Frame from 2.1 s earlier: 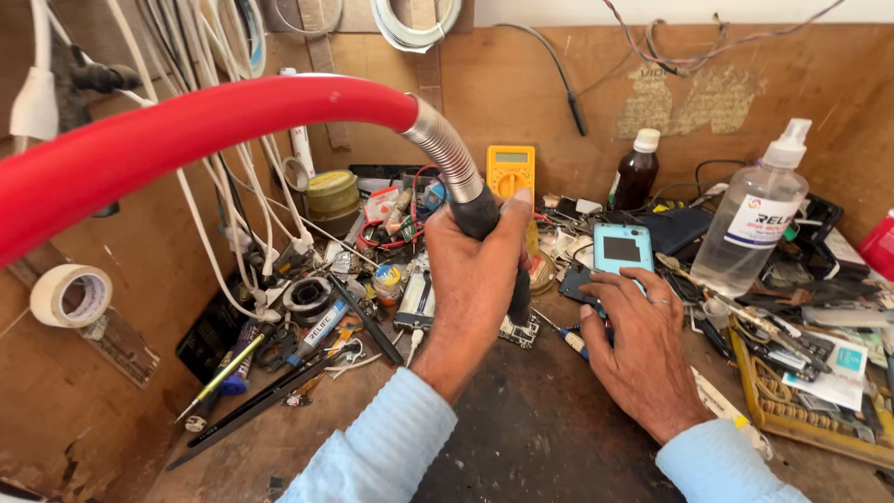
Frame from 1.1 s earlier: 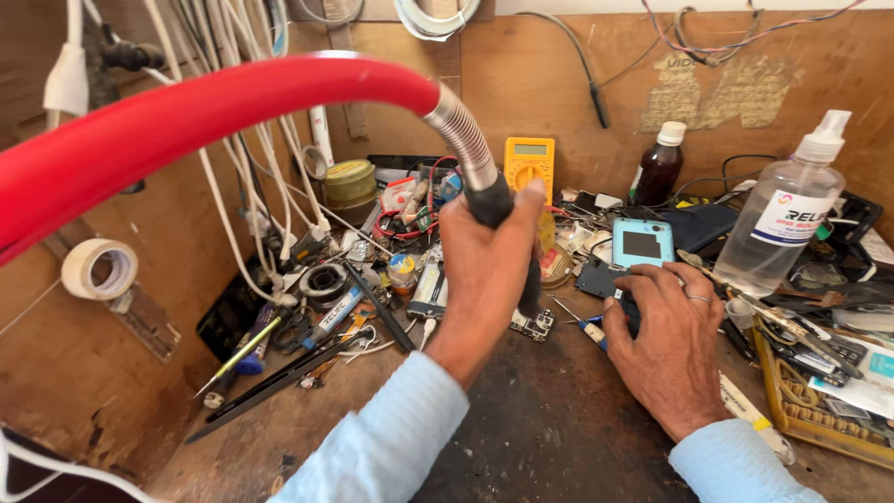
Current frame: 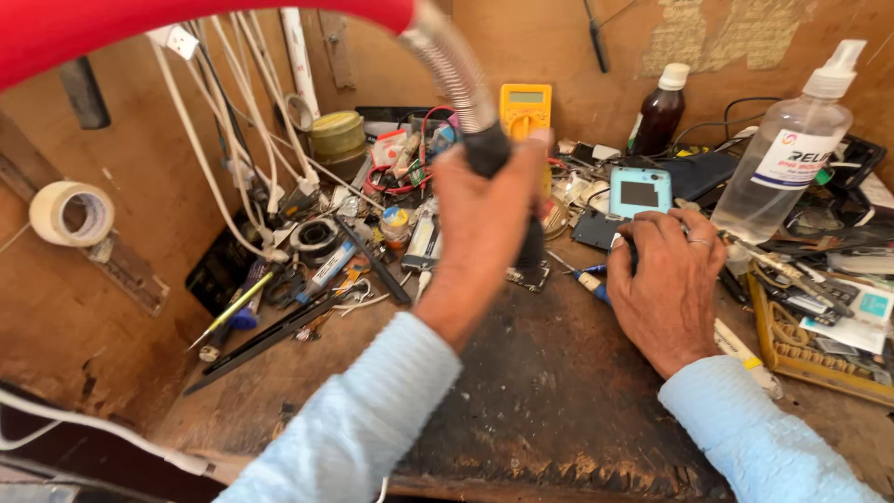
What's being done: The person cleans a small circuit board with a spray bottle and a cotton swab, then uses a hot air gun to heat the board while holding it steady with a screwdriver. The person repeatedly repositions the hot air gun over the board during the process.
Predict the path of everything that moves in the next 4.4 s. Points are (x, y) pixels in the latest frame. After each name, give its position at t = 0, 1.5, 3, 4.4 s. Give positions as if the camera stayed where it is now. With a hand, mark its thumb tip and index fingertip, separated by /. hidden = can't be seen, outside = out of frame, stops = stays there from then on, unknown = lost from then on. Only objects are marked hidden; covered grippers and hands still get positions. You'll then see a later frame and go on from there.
hot air gun with red hose: (487, 151) (472, 130) (471, 142) (490, 144)
left hand: (539, 128)/(530, 165) (528, 122)/(524, 157) (509, 123)/(508, 150) (534, 118)/(533, 154)

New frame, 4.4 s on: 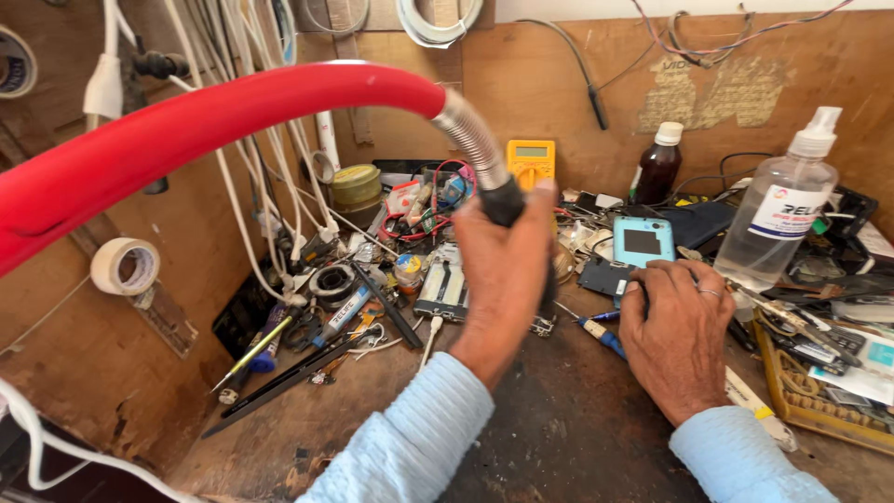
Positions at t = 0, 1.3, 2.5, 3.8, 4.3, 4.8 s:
hot air gun with red hose: (501, 203) (503, 198) (492, 191) (477, 187) (479, 186) (481, 180)
left hand: (542, 179)/(541, 212) (546, 181)/(543, 212) (542, 176)/(539, 207) (523, 172)/(523, 202) (528, 167)/(526, 198) (526, 165)/(526, 200)

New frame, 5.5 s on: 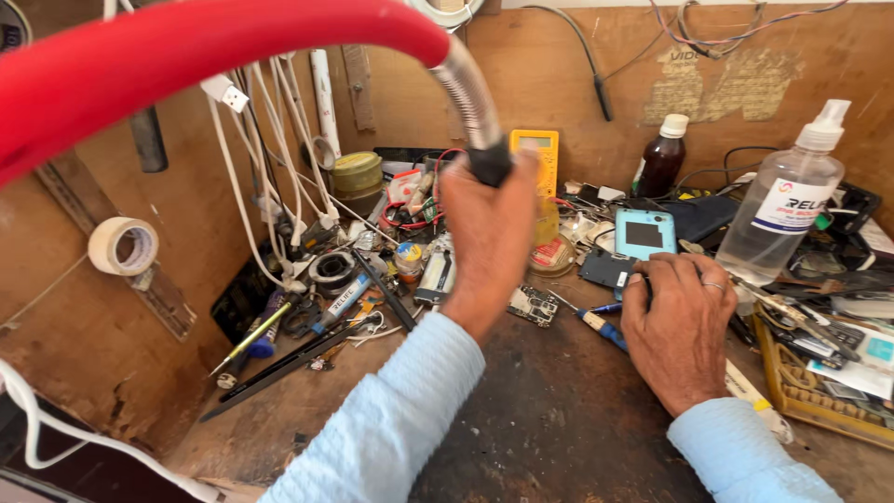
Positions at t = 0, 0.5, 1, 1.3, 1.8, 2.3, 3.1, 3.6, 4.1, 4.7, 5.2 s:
hot air gun with red hose: (490, 163) (478, 174) (506, 175) (514, 179) (504, 182) (500, 185) (482, 182) (502, 182) (491, 183) (482, 174) (499, 188)
left hand: (532, 154)/(528, 186) (526, 161)/(520, 192) (550, 158)/(541, 190) (557, 168)/(550, 200) (548, 169)/(542, 198) (547, 171)/(543, 198) (532, 168)/(522, 195) (542, 165)/(535, 197) (543, 170)/(539, 202) (528, 161)/(526, 192) (545, 170)/(539, 201)

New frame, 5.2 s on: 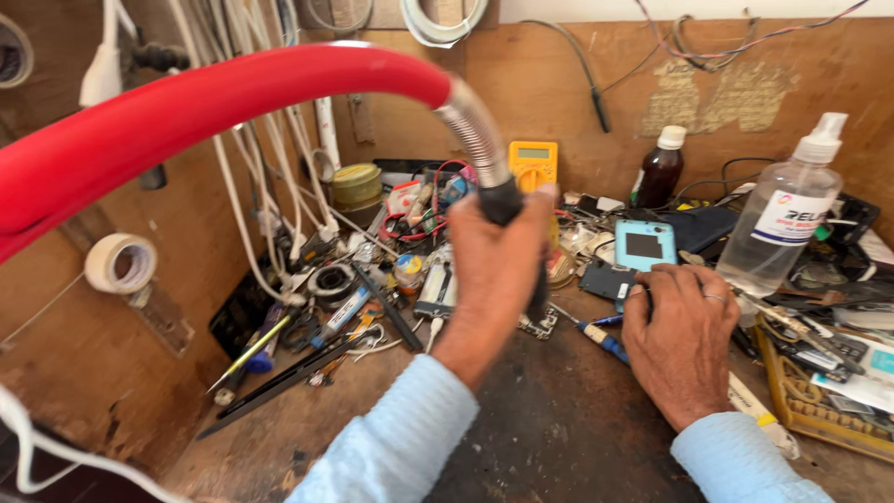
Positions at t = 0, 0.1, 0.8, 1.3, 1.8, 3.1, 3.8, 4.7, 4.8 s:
hot air gun with red hose: (500, 201) (502, 195) (475, 197) (498, 203) (490, 197) (509, 205) (492, 204) (477, 194) (482, 200)
blue screwdriver with pale band: (592, 331) (592, 331) (584, 327) (628, 315) (595, 330) (606, 314) stops
left hand: (546, 183)/(541, 214) (540, 178)/(537, 205) (518, 182)/(518, 210) (541, 185)/(537, 211) (544, 178)/(538, 210) (558, 187)/(553, 217) (540, 184)/(534, 213) (527, 177)/(522, 206) (534, 180)/(531, 214)
right hand: (637, 293)/(642, 281) (639, 293)/(643, 281) (583, 326)/(612, 318) (611, 311)/(636, 309) (605, 304)/(634, 307) (606, 303)/(631, 306) (618, 291)/(638, 302) (629, 284)/(643, 300) (627, 285)/(642, 300)

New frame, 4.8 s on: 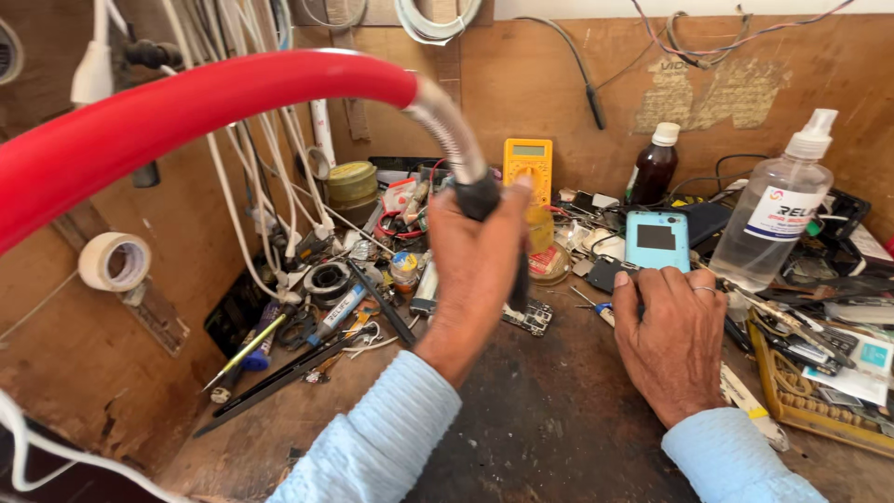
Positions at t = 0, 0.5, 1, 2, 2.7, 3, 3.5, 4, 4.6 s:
hot air gun with red hose: (478, 197) (491, 190) (474, 193) (478, 189) (480, 189) (481, 186) (505, 193) (484, 183) (501, 188)

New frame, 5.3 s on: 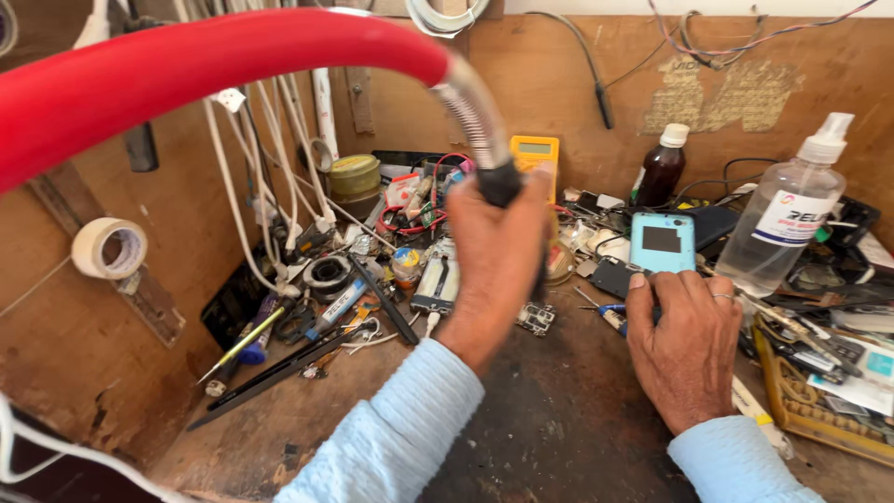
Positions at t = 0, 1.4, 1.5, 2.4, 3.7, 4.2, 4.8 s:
hot air gun with red hose: (500, 184) (503, 184) (473, 177) (506, 192) (497, 182) (495, 193) (486, 181)

